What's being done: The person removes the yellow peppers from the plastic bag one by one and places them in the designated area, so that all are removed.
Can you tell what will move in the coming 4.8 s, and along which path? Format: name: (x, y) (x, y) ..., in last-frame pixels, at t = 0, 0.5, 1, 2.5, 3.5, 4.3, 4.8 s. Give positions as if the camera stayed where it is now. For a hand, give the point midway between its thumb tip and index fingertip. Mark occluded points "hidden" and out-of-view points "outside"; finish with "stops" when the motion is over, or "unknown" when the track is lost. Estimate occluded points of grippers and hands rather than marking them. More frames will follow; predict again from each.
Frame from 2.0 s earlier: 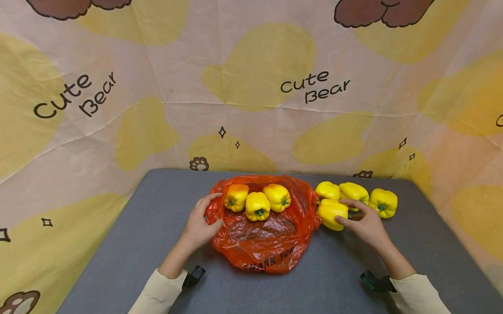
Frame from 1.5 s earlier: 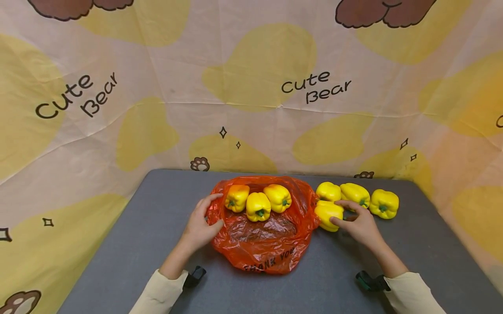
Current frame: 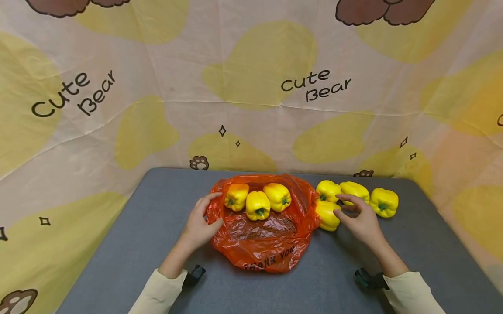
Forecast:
right hand: (333, 204) (321, 196) (296, 190) (273, 192) (271, 193) (275, 193) (284, 191)

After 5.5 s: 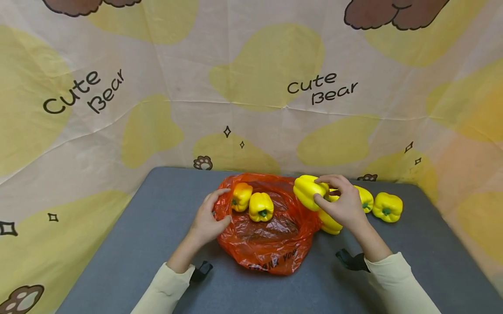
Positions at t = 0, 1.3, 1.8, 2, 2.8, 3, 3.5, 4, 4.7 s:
yellow bell pepper: (310, 193) (360, 205) (360, 213) (359, 213) (359, 217) stops
right hand: (313, 189) (365, 205) (364, 210) (364, 210) (362, 218) (361, 220) (360, 217) (350, 205) (303, 196)

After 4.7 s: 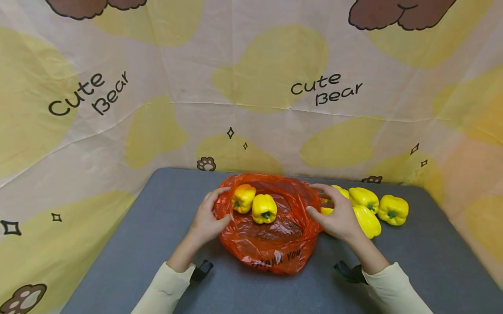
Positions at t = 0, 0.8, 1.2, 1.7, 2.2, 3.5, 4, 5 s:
yellow bell pepper: (264, 208) (264, 208) (264, 209) (264, 209) (264, 208) (271, 205) (287, 199) (342, 194)
right hand: (306, 198) (265, 199) (259, 203) (256, 205) (255, 205) (262, 203) (279, 195) (337, 189)

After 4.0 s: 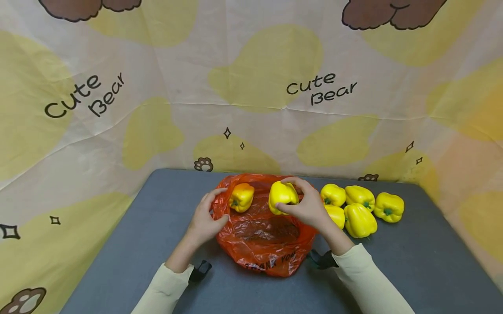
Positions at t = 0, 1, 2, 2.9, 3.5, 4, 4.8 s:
yellow bell pepper: (283, 198) (336, 192) (391, 210) (392, 221) (390, 226) (389, 230) (386, 232)
right hand: (276, 194) (333, 188) (390, 205) (389, 217) (385, 221) (385, 225) (383, 226)

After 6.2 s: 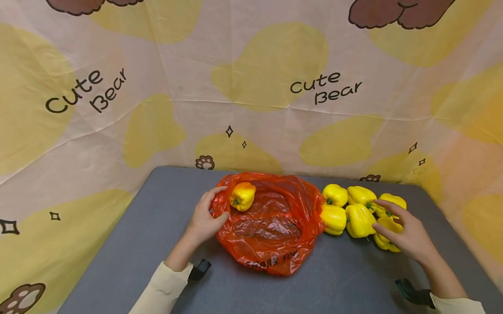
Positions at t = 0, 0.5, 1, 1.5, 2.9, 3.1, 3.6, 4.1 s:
right hand: (371, 212) (347, 203) (322, 194) (289, 190) (239, 192) stops

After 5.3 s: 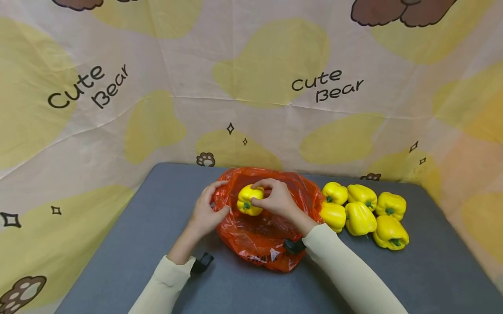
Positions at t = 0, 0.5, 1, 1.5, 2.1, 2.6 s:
yellow bell pepper: (251, 200) (267, 199) (294, 204) (320, 216) (334, 242) (329, 246)
right hand: (248, 195) (266, 194) (295, 199) (325, 211) (336, 235) (331, 245)

